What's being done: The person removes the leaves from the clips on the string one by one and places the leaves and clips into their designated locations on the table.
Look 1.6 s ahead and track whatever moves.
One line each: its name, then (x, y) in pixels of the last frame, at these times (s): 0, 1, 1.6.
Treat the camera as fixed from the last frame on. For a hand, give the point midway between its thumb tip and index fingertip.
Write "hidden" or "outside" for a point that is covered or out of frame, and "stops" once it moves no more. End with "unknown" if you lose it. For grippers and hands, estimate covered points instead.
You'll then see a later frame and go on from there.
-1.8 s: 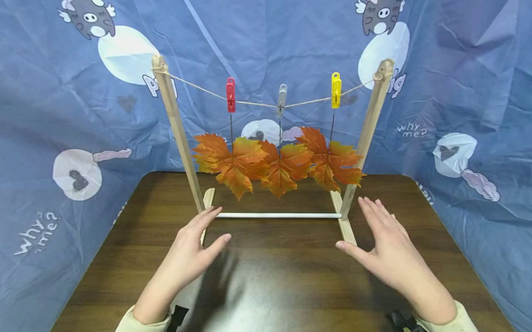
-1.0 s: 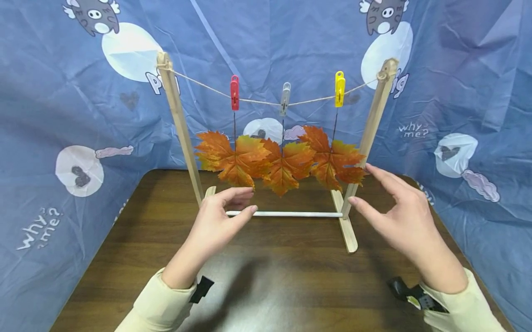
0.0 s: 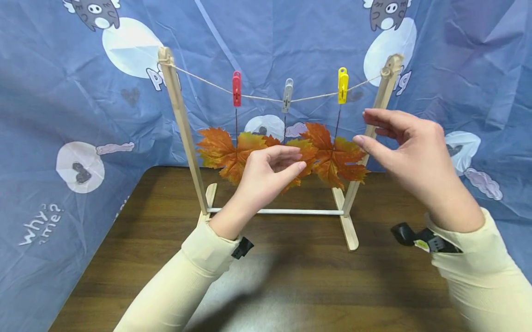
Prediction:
left hand: (298, 159) (325, 124) (333, 119)
right hand: (352, 129) (346, 70) (336, 75)

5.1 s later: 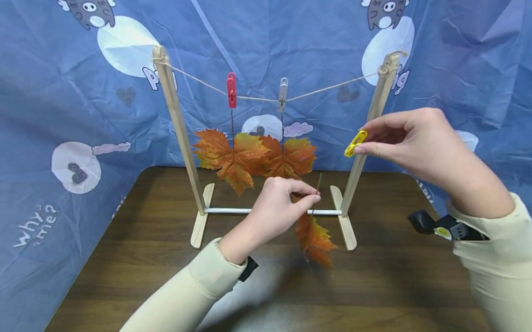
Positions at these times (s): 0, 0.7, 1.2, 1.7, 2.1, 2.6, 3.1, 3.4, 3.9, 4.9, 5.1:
yellow clothespin: (356, 144) (337, 179) (323, 201) (318, 214) (316, 223) (315, 229) (316, 231) (318, 232) stops
orange maple leaf: (314, 238) (277, 256) (245, 271) (225, 285) (218, 288) (217, 287) (223, 286) (224, 286) (227, 284) stops
left hand: (314, 195) (283, 212) (259, 222) (246, 230) (239, 234) (236, 236) (240, 237) (242, 237) (245, 238) stops
right hand: (350, 144) (333, 180) (318, 199) (317, 213) (314, 220) (315, 228) (315, 230) (319, 232) stops

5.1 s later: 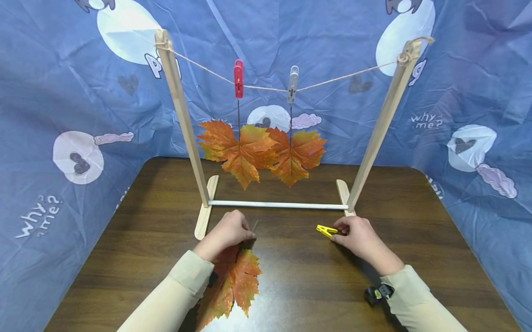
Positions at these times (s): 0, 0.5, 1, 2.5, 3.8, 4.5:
left hand: (250, 234) (250, 227) (251, 215) (257, 185) (272, 142) (282, 121)
right hand: (327, 229) (329, 222) (326, 216) (322, 183) (313, 108) (302, 76)

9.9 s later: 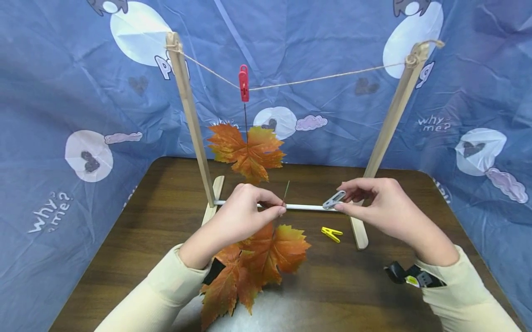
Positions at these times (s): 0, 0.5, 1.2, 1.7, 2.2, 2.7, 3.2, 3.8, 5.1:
gray clothespin: (334, 200) (327, 213) (326, 230) (325, 240) (329, 245) stops
orange maple leaf: (271, 251) (252, 259) (233, 270) (229, 276) (231, 278) (232, 280) stops
left hand: (281, 208) (261, 212) (244, 218) (240, 225) (241, 226) (242, 231) (243, 234) (243, 233) (242, 191)
right hand: (331, 198) (326, 212) (325, 227) (324, 238) (328, 246) (330, 246) (330, 248) (331, 248) (315, 200)

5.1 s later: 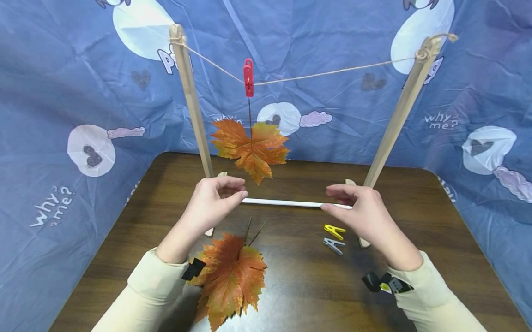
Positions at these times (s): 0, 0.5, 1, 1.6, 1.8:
left hand: (245, 188) (246, 172) (244, 150) (244, 123) (245, 116)
right hand: (319, 197) (308, 169) (296, 143) (269, 105) (260, 88)

